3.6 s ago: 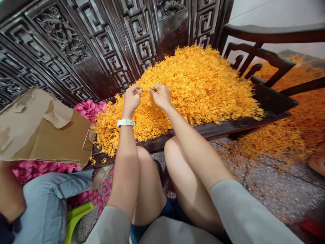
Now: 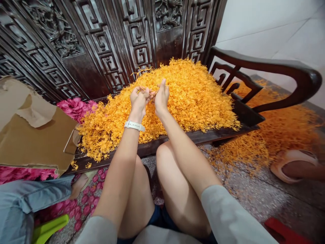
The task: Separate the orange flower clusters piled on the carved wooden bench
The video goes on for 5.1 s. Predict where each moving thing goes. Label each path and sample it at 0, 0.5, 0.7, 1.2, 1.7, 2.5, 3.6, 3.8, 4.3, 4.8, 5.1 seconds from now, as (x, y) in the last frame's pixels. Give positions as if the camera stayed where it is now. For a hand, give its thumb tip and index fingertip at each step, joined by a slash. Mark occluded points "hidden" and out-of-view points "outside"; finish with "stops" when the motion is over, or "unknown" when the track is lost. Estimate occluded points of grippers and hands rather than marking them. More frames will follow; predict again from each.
orange flower sprig with branching stem: (142, 83) (116, 93) (118, 84) (124, 80) (107, 84) (143, 50) (138, 49) (138, 49) (137, 49) (139, 49) (134, 50)
left hand: (149, 88)/(143, 89) (126, 92)/(121, 93) (121, 86)/(119, 85) (125, 85)/(123, 84) (107, 88)/(103, 81) (157, 62)/(153, 62) (148, 60)/(155, 55) (156, 62)/(153, 55) (160, 59)/(153, 58) (163, 58)/(155, 60) (159, 66)/(149, 59)
right hand: (147, 83)/(144, 85) (151, 73)/(143, 77) (150, 80)/(157, 81) (128, 95)/(130, 94) (178, 76)/(163, 72) (164, 61)/(171, 80) (150, 71)/(175, 85) (153, 64)/(177, 82) (151, 68)/(182, 81) (157, 64)/(182, 81) (152, 68)/(179, 83)

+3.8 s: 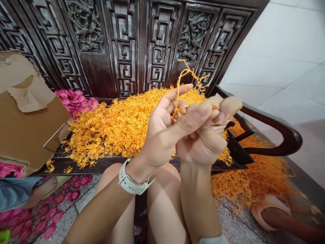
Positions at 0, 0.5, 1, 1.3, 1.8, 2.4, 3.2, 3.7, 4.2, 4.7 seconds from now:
orange flower sprig with branching stem: (184, 80) (184, 80) (186, 81) (180, 80) (154, 86) (133, 84) (147, 116) (154, 121) (152, 116) (126, 94)
left hand: (205, 101)/(192, 88) (214, 102)/(191, 91) (216, 101)/(193, 93) (208, 106)/(187, 90) (148, 90)/(152, 89) (130, 93)/(134, 90) (150, 114)/(150, 116) unknown
right hand: (204, 103)/(209, 120) (204, 107)/(223, 125) (211, 106)/(219, 123) (209, 110)/(220, 126) (167, 100)/(165, 106) (139, 119)/(150, 132) (160, 103)/(148, 114) (155, 109)/(158, 113) (154, 113)/(152, 108) (141, 130)/(145, 124)

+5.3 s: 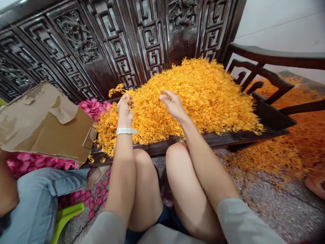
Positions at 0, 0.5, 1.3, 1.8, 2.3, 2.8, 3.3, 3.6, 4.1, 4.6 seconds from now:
orange flower sprig with branching stem: (122, 92) (148, 100) (131, 96) (130, 97) (138, 90) (138, 94) (145, 99) (139, 99) (147, 99) (134, 98)
left hand: (130, 94)/(128, 96) (151, 94)/(148, 100) (140, 91)/(138, 97) (141, 96)/(140, 100) (145, 97)/(145, 98) (141, 96)/(143, 100) (147, 96)/(148, 100) (140, 99)/(142, 102) (147, 97)/(148, 103) (134, 98)/(137, 101)
right hand: (158, 94)/(157, 91) (150, 99)/(155, 105) (152, 104)/(156, 93) (131, 130)/(142, 133) (153, 92)/(158, 100) (144, 112)/(154, 120) (160, 88)/(160, 102) (144, 126)/(153, 130) (156, 92)/(156, 96) (145, 131)/(140, 138)

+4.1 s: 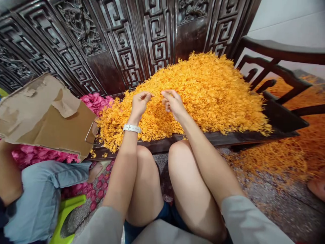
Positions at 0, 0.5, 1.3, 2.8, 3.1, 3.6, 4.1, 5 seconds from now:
orange flower sprig with branching stem: (152, 95) (139, 94) (140, 99) (157, 96) (163, 99) (153, 89) (136, 83) (164, 100)
left hand: (153, 93)/(153, 99) (138, 94)/(141, 97) (140, 99)/(143, 100) (160, 94)/(155, 102) (168, 97)/(156, 107) (157, 83)/(155, 93) (134, 78)/(140, 87) (165, 98)/(166, 105)
right hand: (162, 88)/(162, 92) (152, 128)/(146, 136) (161, 98)/(149, 108) (159, 92)/(162, 93) (164, 89)/(170, 92) (157, 97)/(157, 99) (148, 101)/(145, 84) (166, 85)/(169, 92)

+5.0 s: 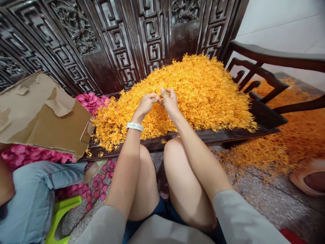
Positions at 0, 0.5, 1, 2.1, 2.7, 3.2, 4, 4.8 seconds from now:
orange flower sprig with branching stem: (158, 99) (153, 94) (130, 91) (142, 90) (139, 94) (151, 101) (118, 92) (118, 96)
left hand: (160, 96)/(160, 103) (157, 87)/(152, 98) (135, 83)/(135, 91) (146, 89)/(146, 95) (144, 89)/(141, 98) (156, 98)/(148, 107) (99, 87)/(113, 89) (103, 85)/(118, 92)
right hand: (160, 84)/(163, 91) (153, 90)/(157, 96) (152, 90)/(152, 86) (159, 87)/(159, 95) (158, 86)/(153, 98) (148, 95)/(157, 103) (155, 114)/(161, 115) (155, 110)/(153, 109)

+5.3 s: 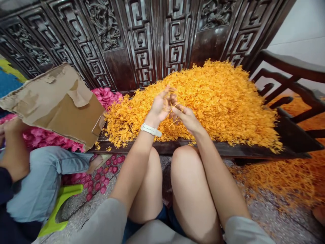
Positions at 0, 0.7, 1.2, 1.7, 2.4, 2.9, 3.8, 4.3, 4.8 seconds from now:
orange flower sprig with dense blossoms: hidden hidden hidden (169, 90) (178, 89) (174, 88) (180, 90) (176, 93) (187, 96)
left hand: (167, 82)/(175, 91) (148, 96)/(148, 94) (146, 100)/(148, 99) (154, 101)/(150, 98) (155, 103)/(151, 99) (168, 88)/(164, 95) (137, 92)/(145, 95) (167, 87)/(167, 91) (144, 90)/(147, 94)
right hand: (172, 106)/(173, 109) (210, 94)/(206, 98) (152, 97)/(151, 89) (169, 87)/(167, 96) (184, 77)/(178, 88) (181, 70)/(172, 86) (187, 69)/(176, 83) (185, 72)/(177, 85) (207, 69)/(194, 88)

